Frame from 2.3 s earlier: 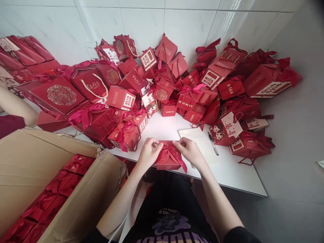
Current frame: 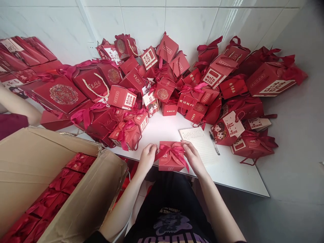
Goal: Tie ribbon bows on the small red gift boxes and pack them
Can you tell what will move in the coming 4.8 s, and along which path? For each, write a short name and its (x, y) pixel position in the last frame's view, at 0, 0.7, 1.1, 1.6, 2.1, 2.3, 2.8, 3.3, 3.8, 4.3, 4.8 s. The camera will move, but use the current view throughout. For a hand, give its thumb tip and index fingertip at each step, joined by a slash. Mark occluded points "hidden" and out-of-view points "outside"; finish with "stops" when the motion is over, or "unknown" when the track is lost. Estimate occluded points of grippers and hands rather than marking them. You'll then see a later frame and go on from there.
small red gift box with satin bow and white characters: (171, 156) (173, 148) (177, 153) (178, 156) (179, 157) (179, 156) (180, 158) stops
left hand: (156, 143)/(156, 152) (170, 154)/(171, 155) (194, 186)/(201, 187) (195, 195)/(208, 195) (194, 199)/(206, 195) (194, 201)/(208, 197) (198, 204)/(206, 201) (197, 204)/(214, 208) (197, 197)/(214, 207) (199, 203)/(213, 211) (196, 193)/(213, 211)
right hand: (184, 144)/(180, 141) (173, 164)/(188, 135) (182, 171)/(209, 141) (186, 178)/(213, 143) (186, 184)/(212, 144) unknown

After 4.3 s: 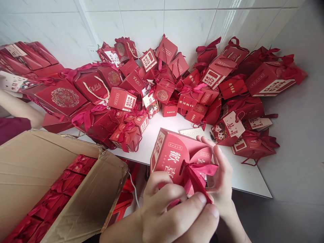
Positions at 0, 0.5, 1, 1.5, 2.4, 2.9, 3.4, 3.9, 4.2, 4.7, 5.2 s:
left hand: (198, 204)/(213, 212) (195, 194)/(212, 213) (201, 194)/(213, 215) (198, 196)/(213, 216) (198, 195)/(213, 217) (197, 196)/(211, 218) (198, 199)/(211, 216) (199, 196)/(213, 219) (208, 207)/(215, 203) (216, 213)/(226, 224) (213, 213)/(218, 229)
right hand: (187, 187)/(217, 149) (186, 188)/(217, 149) (187, 187)/(216, 149) (185, 185)/(218, 149) (185, 187)/(218, 149) (186, 186)/(217, 149) (185, 186)/(217, 150) (185, 187)/(219, 150) (187, 187)/(216, 147) (187, 194)/(223, 153) (187, 191)/(223, 152)

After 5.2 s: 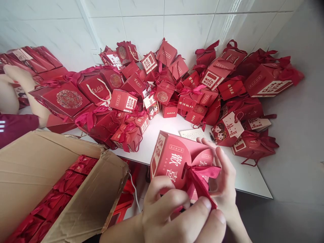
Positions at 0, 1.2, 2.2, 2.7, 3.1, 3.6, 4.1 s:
small red gift box with satin bow and white characters: (182, 163) (182, 163) (183, 163) (188, 180) (195, 207) (177, 232) (226, 199)
left hand: (209, 206)/(213, 221) (205, 201)/(211, 218) (205, 203)/(213, 217) outside unknown
right hand: (185, 188)/(219, 150) (186, 188)/(219, 150) (188, 190)/(220, 150) (194, 205)/(233, 167) (201, 222)/(245, 190) (183, 232)/(208, 190) (223, 216)/(254, 183)

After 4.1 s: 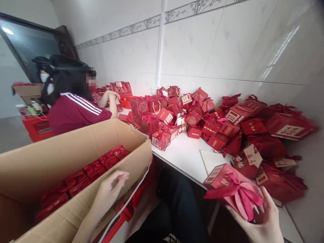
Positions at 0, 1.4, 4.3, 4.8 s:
small red gift box with satin bow and white characters: (233, 191) (240, 192) (208, 170) (208, 169)
left hand: (128, 175)/(131, 177) (180, 156)/(181, 157) (212, 183)/(220, 183) (210, 182)/(218, 183)
right hand: (228, 201)/(259, 185) (236, 208)/(274, 195) (206, 187)/(231, 167) unknown

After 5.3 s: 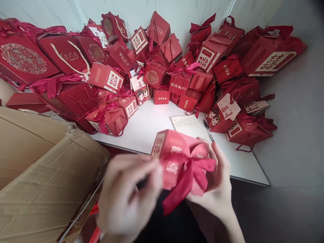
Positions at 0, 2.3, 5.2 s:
small red gift box with satin bow and white characters: (181, 163) outside hidden
right hand: (185, 186)/(210, 143) (9, 116)/(27, 150) (148, 167)/(145, 164)

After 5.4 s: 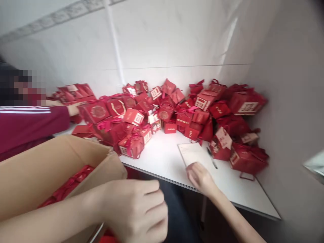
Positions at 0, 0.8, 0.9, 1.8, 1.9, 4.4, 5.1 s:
clear pen with black grip: (212, 157) (210, 156) (210, 156) (205, 146) (205, 146) (189, 158) (189, 158)
small red hexagonal gift box with satin ribbon: (132, 146) (132, 146) (132, 146) hidden hidden (132, 147) (159, 147)
left hand: (168, 213)/(170, 218) (187, 145)/(186, 145) (187, 146)/(186, 146) (187, 147)/(186, 146) (187, 147)/(186, 146) (175, 144)/(175, 142) (169, 178)/(176, 173)
right hand: (190, 171)/(187, 173) (212, 156)/(210, 150) (210, 152)/(206, 146) (191, 147)/(195, 151) (191, 147)/(195, 151) (132, 149)/(133, 137) (156, 153)/(165, 139)

